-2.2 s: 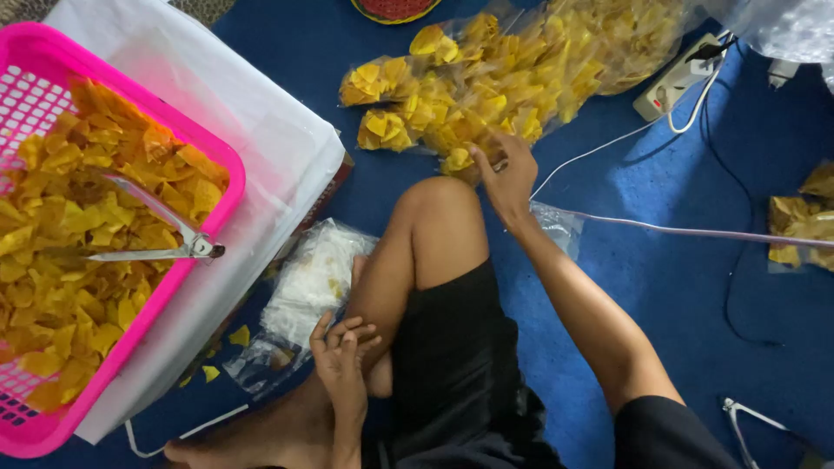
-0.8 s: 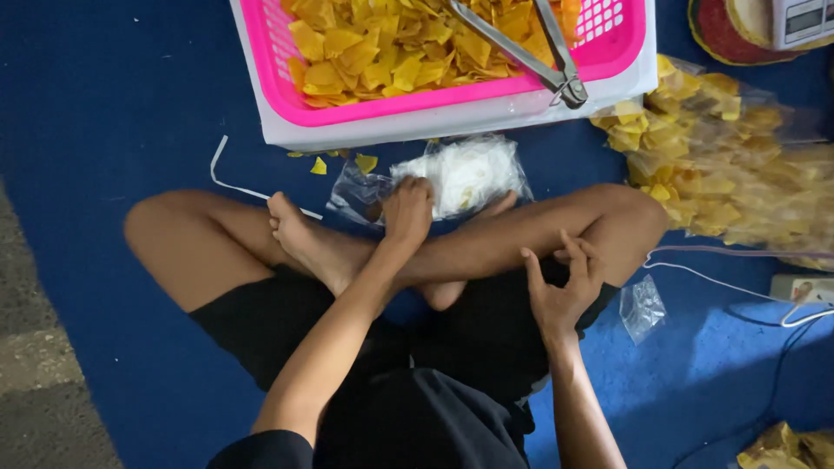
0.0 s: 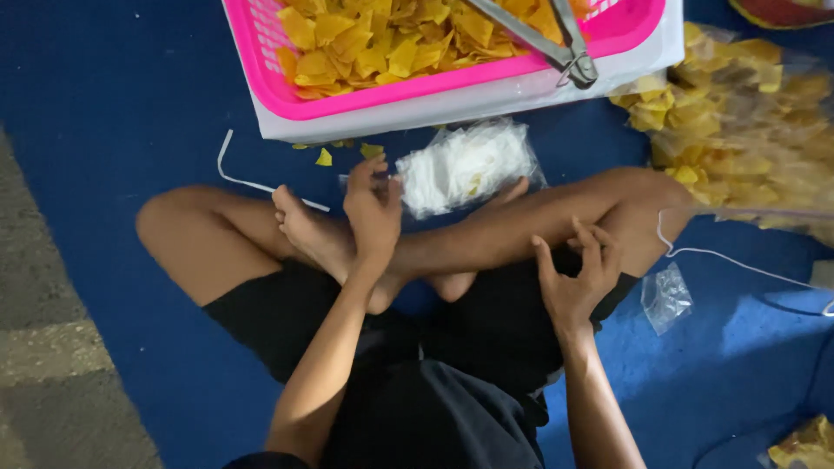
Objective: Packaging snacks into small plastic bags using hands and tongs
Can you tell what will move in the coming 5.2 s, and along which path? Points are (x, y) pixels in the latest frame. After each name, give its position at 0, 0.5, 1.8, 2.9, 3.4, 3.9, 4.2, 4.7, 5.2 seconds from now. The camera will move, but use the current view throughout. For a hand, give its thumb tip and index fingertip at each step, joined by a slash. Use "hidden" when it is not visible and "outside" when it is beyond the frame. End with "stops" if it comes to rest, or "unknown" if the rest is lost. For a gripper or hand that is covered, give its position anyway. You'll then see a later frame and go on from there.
small clear plastic bag: (378, 195) (428, 248) (407, 245) (363, 185) stops
small clear plastic bag: hidden hidden hidden hidden (460, 192) (442, 237) (445, 225) stops
left hand: (395, 177)/(384, 156) (445, 250)/(432, 225) (367, 239)/(358, 223) (368, 187)/(328, 154) (417, 218)/(380, 171) (425, 242)/(427, 224) (405, 237)/(398, 210) (402, 227)/(402, 220) (397, 222)/(400, 219)
right hand: (535, 233)/(575, 217) (431, 262)/(448, 218) (469, 242)/(467, 229) (478, 163)/(484, 152) (473, 193)/(495, 170) (478, 208)/(510, 166) (482, 202)/(487, 186) (491, 198)/(492, 192) (484, 200)/(484, 195)

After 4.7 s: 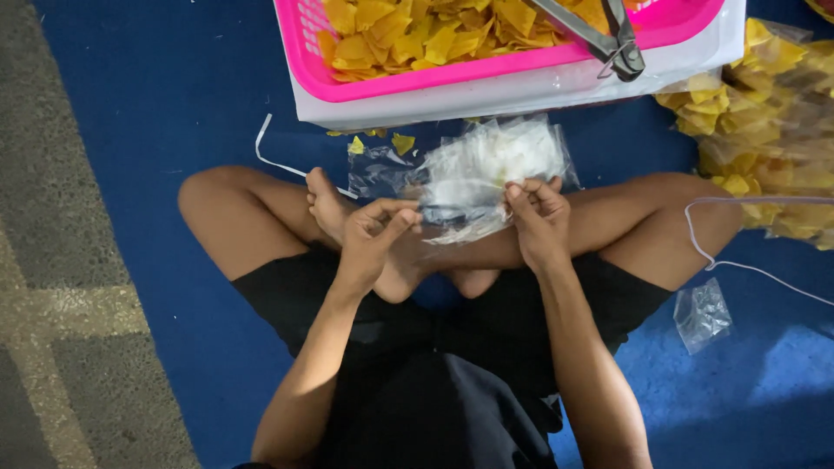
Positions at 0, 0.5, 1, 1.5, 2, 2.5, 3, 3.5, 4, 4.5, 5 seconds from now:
small clear plastic bag: (463, 212) (458, 213) (457, 213) (453, 213) (438, 233) (443, 235) (442, 228) (444, 227) (453, 229) (456, 232) (446, 223)
left hand: (416, 214)/(417, 207) (412, 208)/(415, 206) (414, 209)/(420, 207) (425, 220)/(411, 224) (422, 220)/(416, 209) (429, 230)/(419, 225) (427, 223)/(417, 203) (429, 222)/(420, 230) (431, 229)/(429, 229) (430, 229)/(427, 229) (400, 230)/(388, 221)
right hand: (511, 188)/(511, 182) (503, 190)/(503, 184) (501, 188)/(497, 188) (493, 195)/(492, 192) (475, 206)/(478, 200) (475, 204)/(478, 199) (475, 206)/(477, 202) (465, 200)/(473, 208) (486, 200)/(483, 214) (490, 201)/(486, 204) (490, 203)/(491, 201)

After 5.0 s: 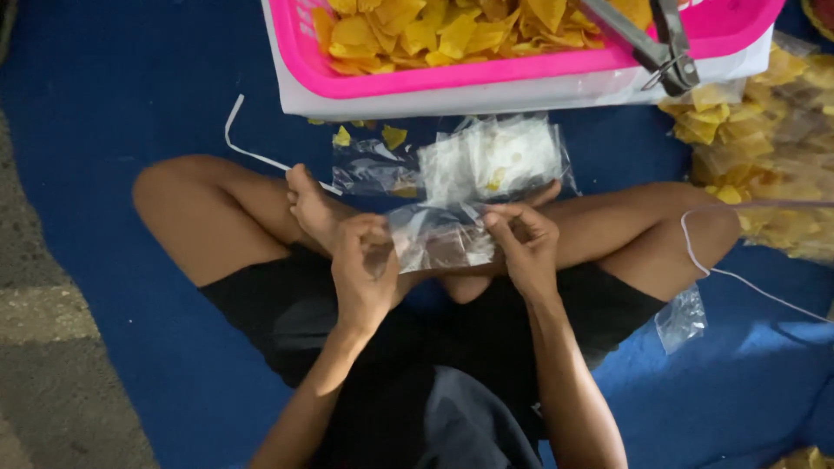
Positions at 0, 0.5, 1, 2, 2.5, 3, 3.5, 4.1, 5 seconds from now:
small clear plastic bag: (440, 236) (446, 237) (446, 239) (450, 239) (454, 233) (452, 240) (451, 237) (444, 227) (468, 174)
left hand: (392, 242)/(380, 232) (411, 240)/(378, 239) (387, 246)/(381, 262) (421, 253)/(411, 258) (424, 246)/(430, 244) (404, 241)/(420, 246) (428, 257)/(396, 200) (235, 305)/(210, 303) (295, 290)/(265, 286)
right hand: (486, 216)/(486, 213) (490, 211)/(492, 219) (490, 213)/(489, 213) (499, 207)/(498, 215) (491, 221)/(492, 225) (482, 227)/(489, 221) (484, 221)/(493, 236) (475, 210)/(486, 214) (494, 181)/(523, 181)

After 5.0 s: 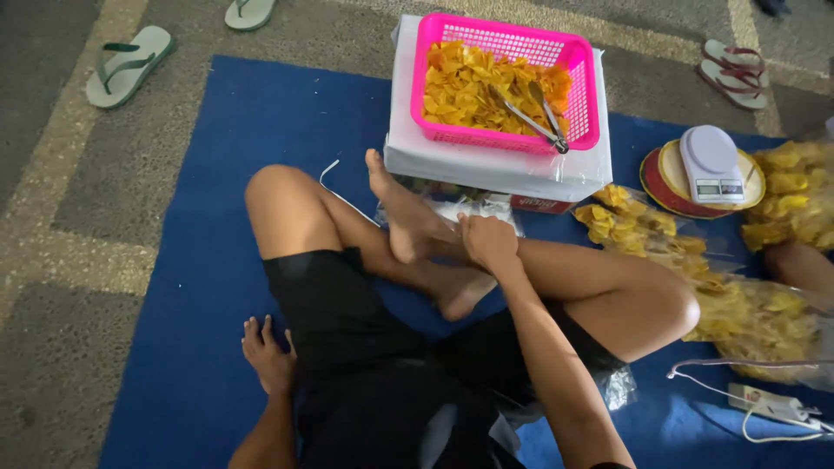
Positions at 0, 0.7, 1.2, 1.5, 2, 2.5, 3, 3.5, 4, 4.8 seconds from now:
small clear plastic bag: (450, 221) (447, 225) (436, 231) (436, 252) (437, 263) (433, 257) (431, 250) (423, 251) stops
left hand: (287, 332)/(267, 318) (280, 340)/(264, 320) (276, 347)/(260, 328) (274, 339)/(259, 319) (266, 341)/(253, 321) (260, 341)/(261, 318) (258, 342)/(260, 315) (267, 330)/(259, 309) (265, 322)/(260, 301) (264, 335)/(258, 313)
right hand: (463, 219)/(475, 235) (459, 230)/(470, 237) (449, 225)/(463, 239) (450, 246)/(462, 257) (452, 261)/(465, 269) (447, 259)/(460, 269) (443, 255)/(455, 268) stops

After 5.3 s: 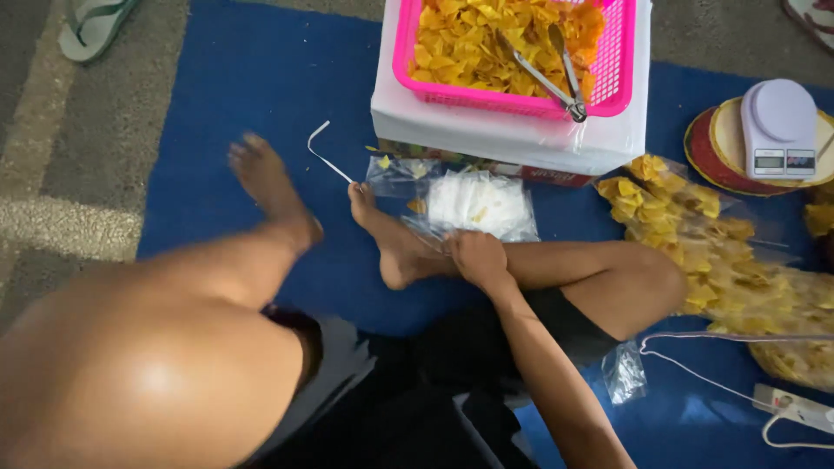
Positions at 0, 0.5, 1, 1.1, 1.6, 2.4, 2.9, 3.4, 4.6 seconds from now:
small clear plastic bag: (430, 234) (444, 214) (444, 229) (444, 229) (438, 227) (436, 220) (439, 246) (447, 248) (447, 259)
left hand: (257, 323)/(248, 303) (254, 329)/(247, 312) (268, 330)/(247, 313) (269, 329)/(255, 313) (258, 333)/(245, 322) (267, 333)/(249, 316) (290, 198)/(269, 179) (416, 231)/(431, 225) (429, 246)/(435, 245)
right hand: (448, 239)/(462, 250) (461, 215)/(473, 226) (464, 239)/(473, 247) (466, 236)/(474, 247) (460, 242)/(461, 250) (459, 237)/(451, 234) (468, 255)/(460, 257) (473, 254)/(467, 259) (466, 266)/(466, 267)

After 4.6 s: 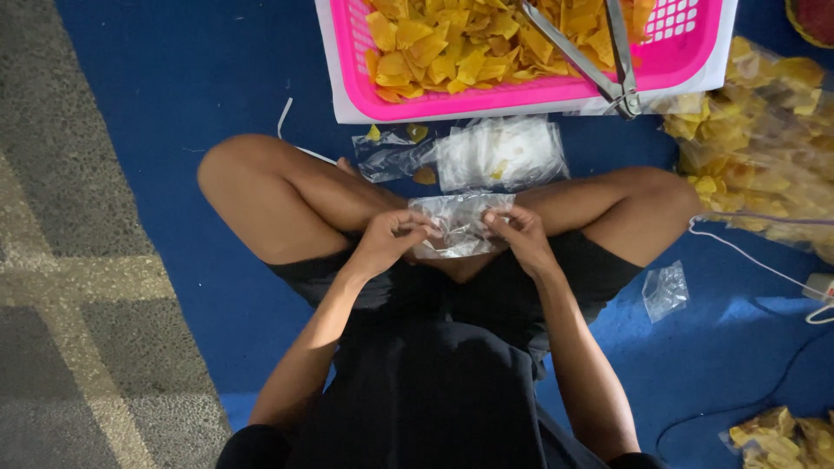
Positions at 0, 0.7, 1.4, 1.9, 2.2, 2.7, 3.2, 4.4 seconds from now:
small clear plastic bag: (460, 225) (461, 228) (449, 220) (440, 226) (432, 214) (431, 224) (447, 238) (457, 234)
left hand: (432, 233)/(439, 225) (425, 239)/(434, 230) (427, 228)/(438, 224) (433, 239)/(437, 239) (433, 237)/(442, 244) (436, 246)/(438, 247) (436, 249)/(440, 240) (430, 246)/(420, 232)
right hand: (486, 219)/(487, 215) (487, 219)/(488, 214) (490, 212)/(530, 188) (434, 251)/(444, 224) (439, 252)/(442, 229) (451, 241)/(447, 229) (475, 220)/(479, 203) (482, 222)/(488, 229)

